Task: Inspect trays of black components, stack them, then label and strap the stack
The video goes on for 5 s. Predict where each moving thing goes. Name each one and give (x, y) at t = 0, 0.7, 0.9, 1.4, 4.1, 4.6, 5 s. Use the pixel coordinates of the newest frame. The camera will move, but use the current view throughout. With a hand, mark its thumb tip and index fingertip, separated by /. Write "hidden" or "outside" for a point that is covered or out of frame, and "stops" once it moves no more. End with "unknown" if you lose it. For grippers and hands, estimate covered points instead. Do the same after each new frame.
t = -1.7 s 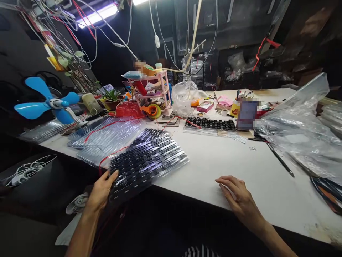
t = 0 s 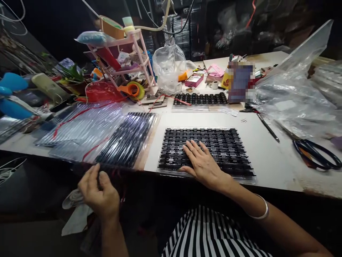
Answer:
tray of black components: (204, 151) (200, 151) (201, 151) (209, 164) (213, 165) (208, 160) (205, 158)
right hand: (181, 167)/(184, 146) (246, 171)/(245, 155) (237, 175)/(235, 159) (267, 183)/(261, 169) (263, 156)/(251, 155) (256, 154)/(249, 152) (258, 151)/(249, 148)

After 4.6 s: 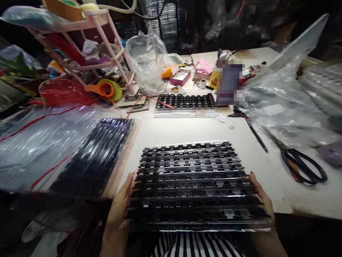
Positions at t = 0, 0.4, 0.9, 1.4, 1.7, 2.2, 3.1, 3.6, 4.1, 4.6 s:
tray of black components: (192, 186) (188, 184) (189, 178) (191, 177) (192, 175) (182, 174) (188, 170) (189, 166) (191, 168) (188, 166)
right hand: (245, 174)/(238, 173) (248, 171)/(238, 170) (242, 171)/(229, 165) (244, 172)/(238, 170) (249, 175)/(244, 168) (244, 171)/(235, 165) (251, 171)/(239, 161) (249, 172)/(238, 163) (247, 172)/(240, 167) (251, 173)/(236, 165)

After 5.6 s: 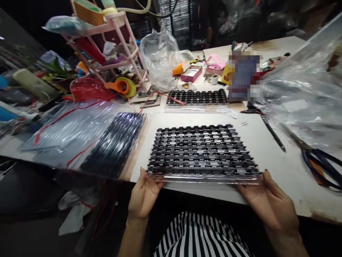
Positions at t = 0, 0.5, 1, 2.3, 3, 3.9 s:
tray of black components: (201, 152) (200, 153) (199, 152) (195, 149) (193, 155) (185, 164)
left hand: (145, 168)/(154, 161) (147, 169)/(151, 158) (145, 171)/(148, 158) (145, 166)/(144, 155) (141, 159)/(138, 152) (155, 181)/(144, 165)
right hand: (263, 169)/(254, 157) (258, 169)/(249, 157) (260, 168)/(251, 156) (256, 168)/(245, 158) (244, 189)/(228, 187) (230, 198)/(229, 210)

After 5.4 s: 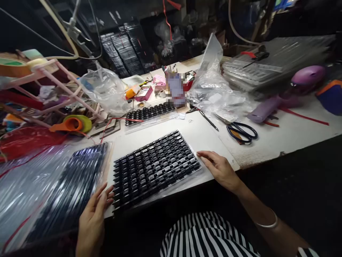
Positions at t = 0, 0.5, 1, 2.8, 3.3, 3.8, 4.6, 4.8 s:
clear ribbed plastic tray cover: hidden hidden hidden outside (13, 220) (74, 161) (134, 152) (155, 158)
left hand: (106, 192)/(105, 184) (106, 172)/(113, 167) (95, 177)/(99, 167) outside outside (22, 253)/(23, 243) (84, 192)/(79, 185) (85, 197)/(90, 189)
right hand: (203, 158)/(197, 154) (189, 140)/(187, 137) (199, 136)/(193, 132) unknown

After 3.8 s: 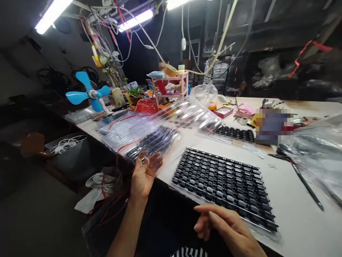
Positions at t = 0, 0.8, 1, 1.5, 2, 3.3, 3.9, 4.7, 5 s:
tray of black components: (222, 184) (222, 184) (222, 184) (222, 184) (223, 176) (222, 183) (220, 216) (220, 176) (222, 176)
clear ribbed plastic tray cover: (174, 130) (207, 151) (218, 168) (219, 178) (221, 176) (220, 182) (219, 213) (218, 174) (221, 175)
left hand: (148, 157)/(146, 153) (169, 151)/(167, 145) (165, 154)/(167, 151) (190, 161)/(190, 153) (186, 158)/(186, 149) (187, 167)/(186, 156) (166, 188)/(176, 176) (186, 152)/(181, 158) (204, 163)/(204, 152)
right hand: (210, 213)/(195, 211) (267, 177)/(260, 164) (273, 187)/(268, 174) (274, 194)/(272, 183) (269, 179)/(263, 170) (254, 184)/(252, 172) outside/(276, 226) (262, 180)/(265, 187) (259, 183)/(246, 172)

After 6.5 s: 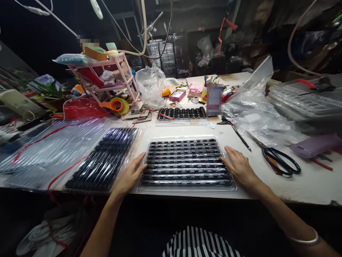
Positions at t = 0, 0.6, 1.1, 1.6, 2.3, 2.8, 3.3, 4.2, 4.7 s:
clear ribbed plastic tray cover: (186, 161) (188, 157) (224, 128) (207, 135) (190, 157) (185, 162) stops
left hand: (148, 163)/(147, 152) (144, 165)/(146, 155) (141, 164)/(144, 158) (149, 135)/(160, 134) (147, 170)/(145, 164) (148, 162)/(145, 157) (168, 164)/(161, 148) (159, 151)/(161, 145) (160, 147)/(161, 145)
right hand: (221, 157)/(220, 147) (226, 150)/(225, 136) (262, 149)/(255, 142) (266, 141)/(261, 130) (227, 148)/(225, 141) (215, 149)/(219, 138) (194, 169)/(190, 149) (200, 157)/(199, 144) (197, 145)/(197, 146)

